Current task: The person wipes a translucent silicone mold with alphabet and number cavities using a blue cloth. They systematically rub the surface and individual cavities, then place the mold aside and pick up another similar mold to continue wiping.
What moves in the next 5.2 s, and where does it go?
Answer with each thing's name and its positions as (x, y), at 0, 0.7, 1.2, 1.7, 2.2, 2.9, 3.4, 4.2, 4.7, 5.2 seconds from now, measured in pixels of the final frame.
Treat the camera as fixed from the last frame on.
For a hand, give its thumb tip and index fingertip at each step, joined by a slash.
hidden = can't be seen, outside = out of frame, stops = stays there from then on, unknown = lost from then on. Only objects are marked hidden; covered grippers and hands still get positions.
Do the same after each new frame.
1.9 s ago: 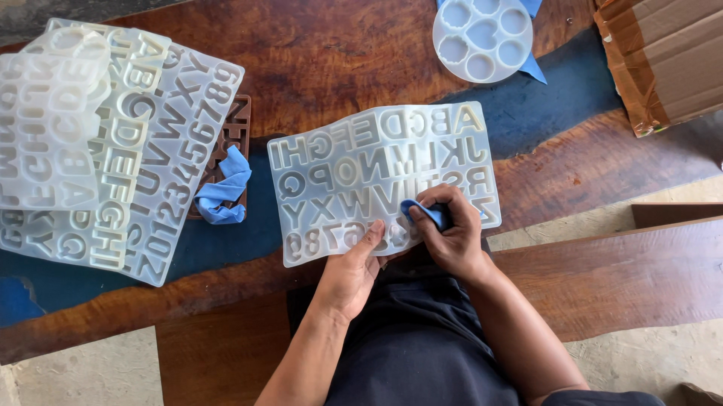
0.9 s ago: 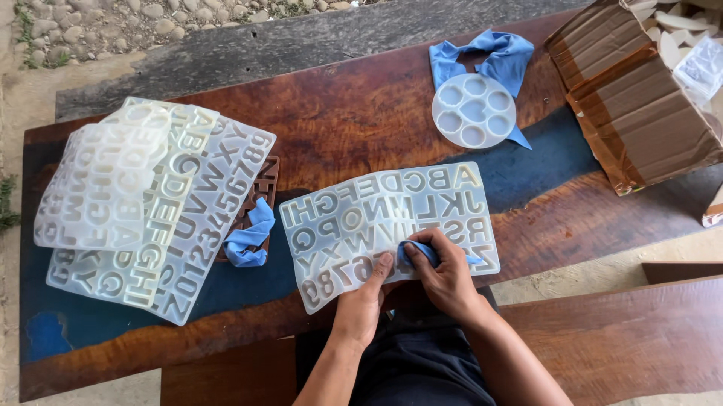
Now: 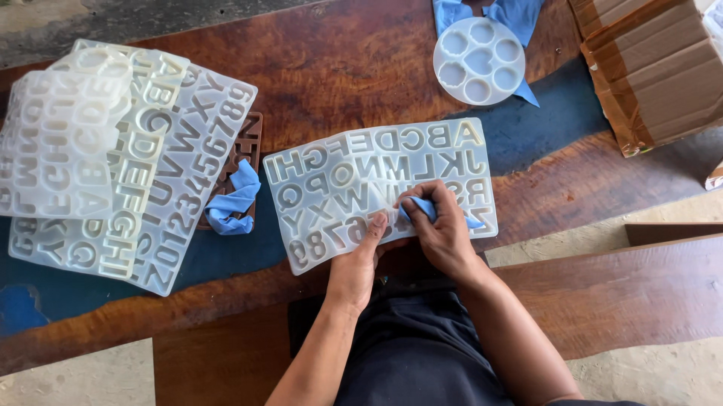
blue wiping cloth: (427, 210) (423, 230) (427, 227) (425, 227) (427, 223) (424, 235) (416, 239) (426, 231) (424, 233) (444, 239)
left hand: (392, 210)/(382, 198) (390, 218)/(369, 200) (394, 222)/(372, 200) (385, 217)/(374, 203) (386, 215)/(375, 199) (374, 212)/(359, 202) (384, 237)/(366, 210) (390, 237)/(375, 206) (391, 237)/(384, 210) (362, 233)/(354, 216)
right hand: (404, 202)/(409, 202) (398, 238)/(391, 228) (406, 229)/(405, 225) (408, 233)/(405, 231) (407, 219)/(412, 218) (401, 243)/(400, 236) (398, 243)/(400, 234) (407, 244)/(395, 245) (400, 243)/(395, 232) (423, 241)/(428, 237)

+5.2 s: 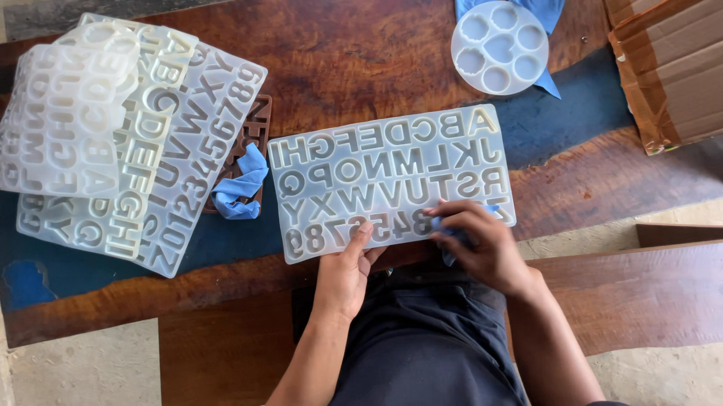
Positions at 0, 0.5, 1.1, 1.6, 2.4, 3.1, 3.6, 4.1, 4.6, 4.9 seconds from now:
blue wiping cloth: (454, 233) (521, 205) (441, 229) (421, 220) (417, 225) (411, 225) (430, 227) (418, 223) (421, 230) (406, 226)
left hand: (370, 224)/(362, 205) (371, 225)/(361, 201) (374, 222)/(367, 203) (369, 220)/(368, 205) (374, 222)/(372, 206) (376, 223)/(376, 212) (374, 222)/(377, 210) (377, 219)/(383, 211) stops
right hand: (432, 235)/(437, 231) (561, 183)/(554, 203) (434, 218)/(445, 212) (406, 212)/(406, 205) (405, 218)/(395, 217) (405, 229)/(391, 225) (425, 218)/(417, 214) (412, 227)/(403, 222) (406, 230)/(396, 229) (399, 232)/(390, 228)

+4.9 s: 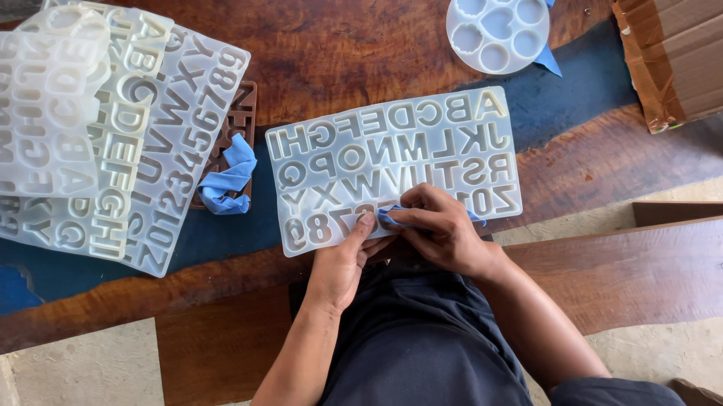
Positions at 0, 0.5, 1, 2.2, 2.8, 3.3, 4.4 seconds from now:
blue wiping cloth: (404, 215) (414, 222) (433, 210) (416, 218) (407, 225) (420, 223) (397, 204)
left hand: (370, 207)/(383, 200) (368, 209)/(380, 204) (368, 205)/(381, 203) (364, 204)/(381, 194) (361, 205)/(378, 195) (356, 215)/(354, 196) (359, 212)/(359, 201)
right hand: (397, 222)/(388, 219) (406, 235)/(391, 235) (430, 204)/(419, 203) (416, 221)/(407, 217) (404, 232)/(394, 232) (414, 237)/(410, 239) (377, 216)/(371, 213)

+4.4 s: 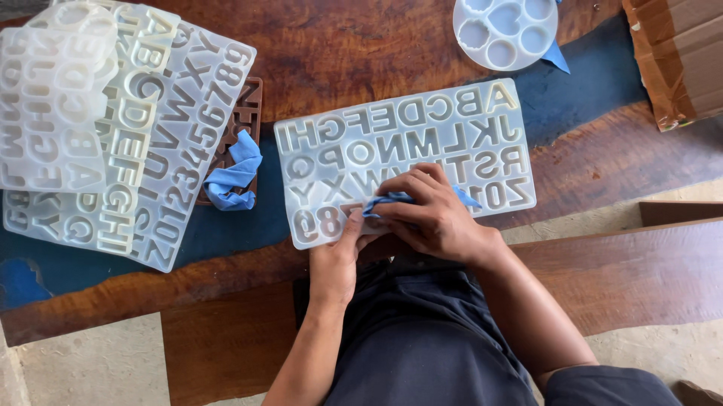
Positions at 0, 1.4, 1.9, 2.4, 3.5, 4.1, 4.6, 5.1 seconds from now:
blue wiping cloth: (404, 202) (413, 199) (415, 207) (409, 206) (421, 200) (419, 197) (416, 206) (417, 206)
left hand: (366, 210)/(366, 199) (361, 208)/(362, 190) (361, 208)/(367, 191) (359, 204)/(371, 196) (360, 205)/(373, 200) (357, 206)/(365, 199) (359, 203)/(362, 190) (363, 204)/(362, 184)
right hand: (384, 214)/(378, 211) (404, 210)/(396, 205) (394, 223)/(387, 223) (383, 219)/(371, 217) (410, 197)/(399, 198) (414, 191)/(404, 196) (400, 225)/(389, 222) (402, 230)/(388, 225)

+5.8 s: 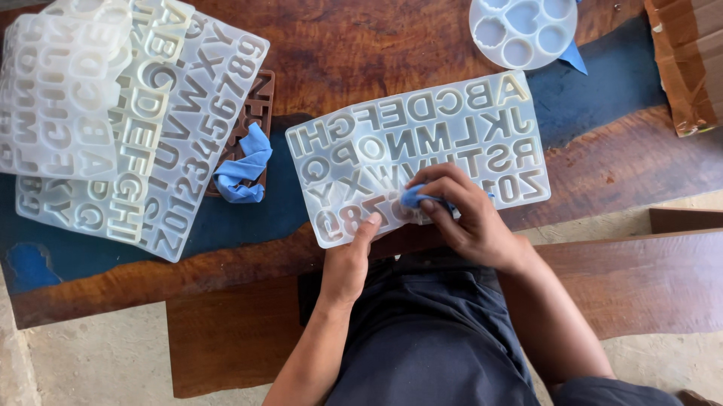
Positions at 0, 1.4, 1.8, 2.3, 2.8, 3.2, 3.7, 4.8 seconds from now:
blue wiping cloth: (424, 198) (417, 191) (416, 189) (418, 195) (413, 208) (412, 192) (399, 197) (412, 195)
left hand: (373, 208)/(374, 189) (364, 215)/(362, 205) (366, 223)/(373, 224) (363, 221)/(372, 222) (362, 221)/(371, 222) (344, 223)/(356, 222) (341, 218)/(349, 206) (341, 205)/(350, 216)
right hand: (421, 207)/(412, 206) (419, 182)/(411, 185) (420, 184)/(413, 185) (413, 194)/(403, 190) (398, 218)/(391, 216) (395, 203)/(386, 199) (378, 208)/(373, 205) (358, 238)/(362, 234)

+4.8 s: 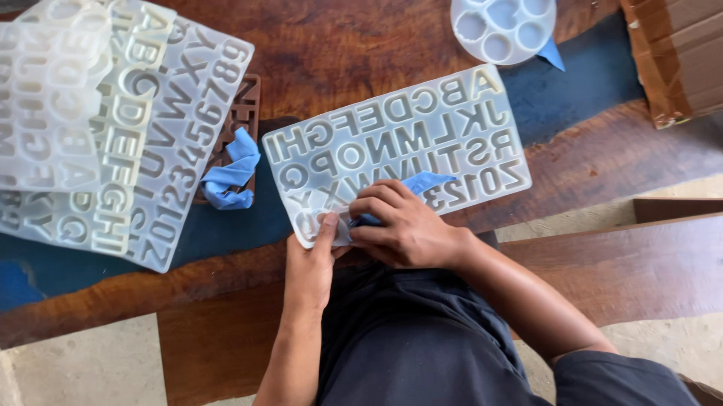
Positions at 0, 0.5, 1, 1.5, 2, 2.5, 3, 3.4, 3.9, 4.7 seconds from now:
blue wiping cloth: (403, 195) (414, 194) (425, 205) (378, 205) (389, 199) (354, 215) (365, 207) (356, 214) (367, 208) (357, 219)
left hand: (333, 207)/(342, 218) (333, 208)/(337, 212) (329, 211)/(334, 208) (308, 211)/(315, 206) (311, 209)/(315, 208) (314, 210)/(317, 208) (313, 212)/(314, 213) (309, 211)/(312, 212) (310, 225)/(313, 222) (309, 222)/(315, 217)
right hand: (351, 239)/(355, 235) (352, 239)/(357, 227) (420, 185)/(414, 188) (355, 214)/(355, 201) (372, 208)/(377, 201) (345, 215)/(337, 216) (345, 216)/(342, 214) (342, 235)/(341, 234) (353, 218)/(348, 218) (346, 239)/(336, 238)

